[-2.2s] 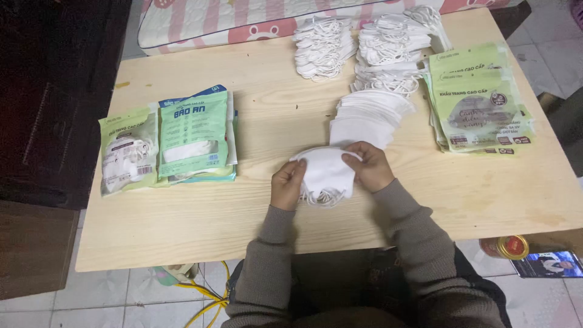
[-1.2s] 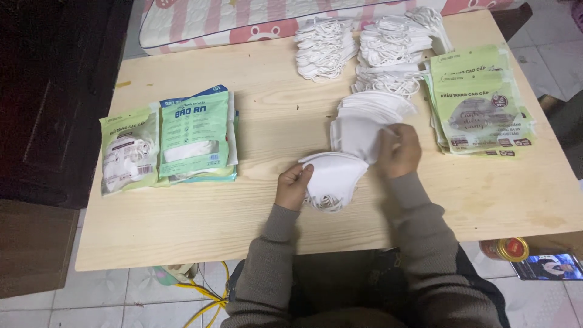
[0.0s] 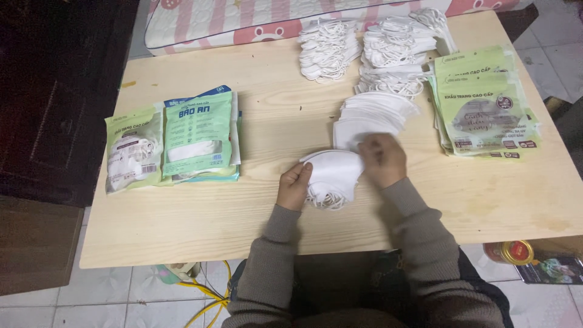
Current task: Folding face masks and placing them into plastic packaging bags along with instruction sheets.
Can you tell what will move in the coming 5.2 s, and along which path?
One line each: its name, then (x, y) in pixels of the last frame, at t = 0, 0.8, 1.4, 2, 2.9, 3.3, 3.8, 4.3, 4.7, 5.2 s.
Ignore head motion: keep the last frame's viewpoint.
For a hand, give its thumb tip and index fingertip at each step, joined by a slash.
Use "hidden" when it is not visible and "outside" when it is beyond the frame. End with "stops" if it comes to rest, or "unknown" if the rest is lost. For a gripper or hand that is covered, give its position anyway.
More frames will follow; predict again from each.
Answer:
white folded face mask: (355, 137) (358, 138) (371, 143) (334, 171) hidden hidden hidden hidden hidden hidden
white folded face mask: hidden hidden hidden (359, 136) (358, 144) (371, 136) (343, 161) (331, 168) hidden hidden
right hand: (361, 146)/(367, 141) (381, 140)/(387, 137) (396, 130)/(399, 128) (353, 158)/(357, 156) (385, 136)/(386, 132) (403, 129)/(406, 130) (371, 144)/(373, 142) (356, 154)/(356, 152) (375, 146)/(382, 136) (376, 149)/(385, 136)

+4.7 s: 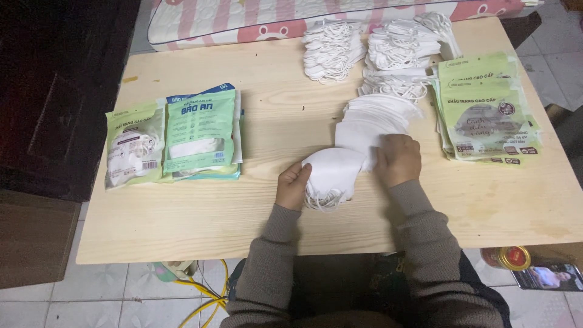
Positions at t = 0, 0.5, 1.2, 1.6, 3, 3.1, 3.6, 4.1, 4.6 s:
white folded face mask: (359, 139) (358, 141) (357, 142) (350, 156) hidden hidden hidden hidden hidden
white folded face mask: hidden hidden hidden hidden (366, 141) (364, 141) (354, 154) (331, 174) hidden
right hand: (379, 148)/(386, 138) (379, 151)/(388, 138) (376, 147)/(383, 142) (368, 147)/(369, 142) (384, 150)/(391, 139) (386, 148)/(390, 144) (379, 144)/(379, 140) (354, 159)/(355, 157) (384, 147)/(395, 135)

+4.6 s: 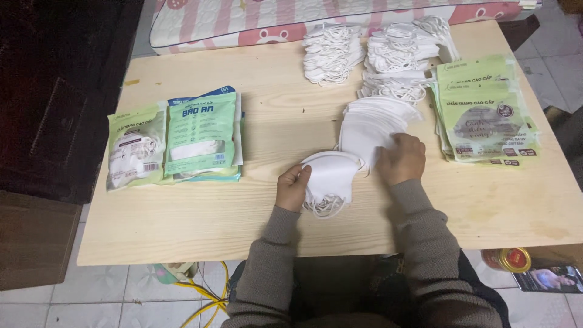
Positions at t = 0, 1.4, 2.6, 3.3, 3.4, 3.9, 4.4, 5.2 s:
stack of white face masks: (330, 179) (330, 178) (327, 180) (331, 178) (324, 174) (308, 163) (307, 161) (321, 176)
white folded face mask: (364, 138) (331, 173) hidden hidden hidden hidden hidden hidden
white folded face mask: hidden (366, 131) (362, 146) (333, 170) hidden hidden hidden hidden
white folded face mask: hidden hidden hidden hidden hidden hidden (370, 142) (367, 157)
left hand: (305, 167)/(310, 168) (306, 164)/(311, 159) (307, 165)/(313, 162) (310, 165)/(312, 160) (299, 163)/(300, 156) (276, 161)/(278, 154) (278, 157)/(279, 150) (303, 165)/(307, 159)
right hand: (384, 148)/(394, 137) (354, 154)/(356, 151) (387, 142)/(388, 138) (353, 158)/(355, 156) (352, 157)/(358, 151) (323, 178)/(337, 150) (377, 146)/(394, 132) (385, 143)/(389, 137)

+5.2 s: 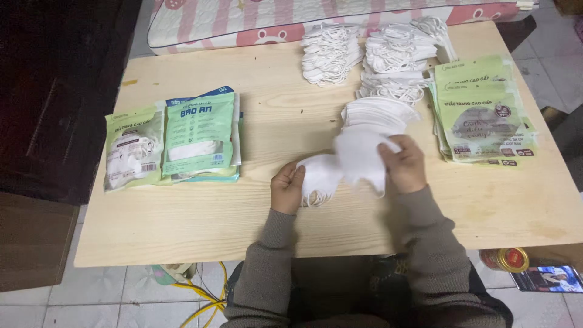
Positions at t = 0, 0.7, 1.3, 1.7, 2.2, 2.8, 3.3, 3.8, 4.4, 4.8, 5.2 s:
stack of white face masks: (319, 177) (324, 174) (327, 175) (329, 176) (329, 176) (323, 179) (327, 177) (322, 175) (320, 174) (306, 168) (319, 180)
white folded face mask: (364, 158) (326, 171) hidden hidden hidden hidden hidden hidden hidden hidden hidden
white folded face mask: hidden hidden hidden hidden hidden hidden (373, 141) (363, 144) (363, 145) (361, 146) (334, 175)
left hand: (301, 166)/(304, 160) (298, 164)/(302, 159) (301, 166)/(306, 157) (303, 168)/(308, 154) (304, 170)/(303, 151) (311, 168)/(309, 155) (314, 173)/(301, 150) (305, 175)/(314, 168) (306, 175)/(312, 167) (298, 167)/(302, 162) (293, 162)/(308, 168)
right hand: (383, 143)/(387, 138) (347, 159)/(351, 157) (346, 156)/(350, 154) (345, 157)/(348, 155) (345, 159)/(349, 157) (332, 166)/(346, 148) (335, 167)/(340, 158) (376, 148)/(390, 128) (382, 142)/(391, 134) (385, 142)/(393, 135) (351, 163)/(355, 149)

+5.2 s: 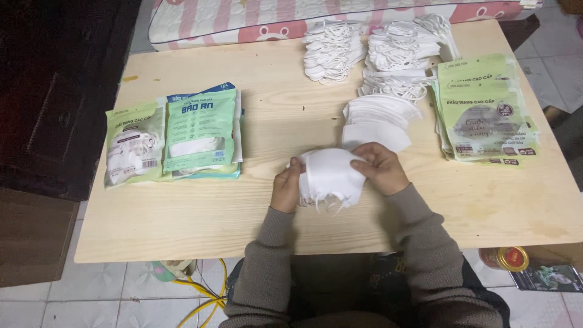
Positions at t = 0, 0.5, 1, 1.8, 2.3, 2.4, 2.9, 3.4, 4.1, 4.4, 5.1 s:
white folded face mask: hidden (371, 138) (347, 158) hidden hidden hidden hidden hidden hidden hidden hidden
white folded face mask: hidden hidden hidden (362, 143) (364, 146) (368, 145) (338, 176) hidden hidden hidden hidden
white folded face mask: hidden hidden hidden hidden hidden hidden hidden (365, 138) (374, 135) (355, 159) hidden
left hand: (295, 161)/(309, 167) (300, 162)/(314, 167) (292, 162)/(305, 167) (305, 166)/(308, 163) (299, 166)/(294, 148) (302, 163)/(299, 152) (300, 163)/(309, 163) (306, 167)/(310, 164) stops
right hand: (352, 161)/(356, 148) (344, 165)/(347, 157) (366, 150)/(373, 148) (377, 149)/(386, 136) (388, 140)/(389, 137) (397, 135)/(397, 135) (355, 162)/(357, 157) (366, 149)/(368, 146) (401, 133)/(406, 133) (377, 147)/(380, 142) (384, 145)/(393, 136)

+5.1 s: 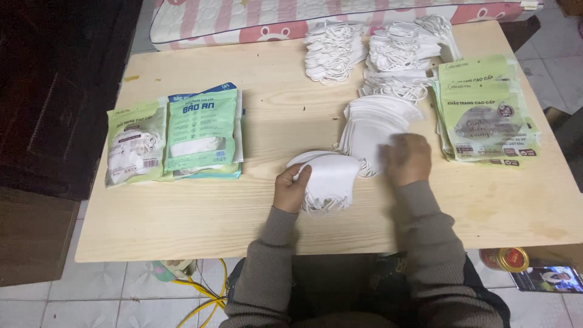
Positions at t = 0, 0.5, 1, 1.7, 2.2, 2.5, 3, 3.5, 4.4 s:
stack of white face masks: (328, 179) (326, 178) (323, 181) (326, 179) (324, 178) (321, 184) (318, 184) (315, 189) (327, 186)
white folded face mask: (371, 139) (375, 143) (336, 170) hidden hidden hidden hidden hidden hidden
white folded face mask: hidden hidden hidden (374, 140) (378, 142) (351, 165) hidden hidden hidden
left hand: (306, 164)/(309, 163) (304, 164)/(307, 162) (299, 162)/(308, 163) (307, 165)/(309, 161) (306, 166)/(307, 162) (302, 163)/(308, 161) (296, 173)/(295, 167) (302, 177)/(301, 163) (296, 170)/(306, 162)
right hand: (385, 145)/(394, 136) (405, 137)/(409, 138) (354, 157)/(357, 154) (393, 152)/(406, 142) (411, 135)/(417, 134) (374, 154)/(371, 148) (333, 185)/(331, 161) (335, 209)/(327, 165) (333, 182)/(343, 155)

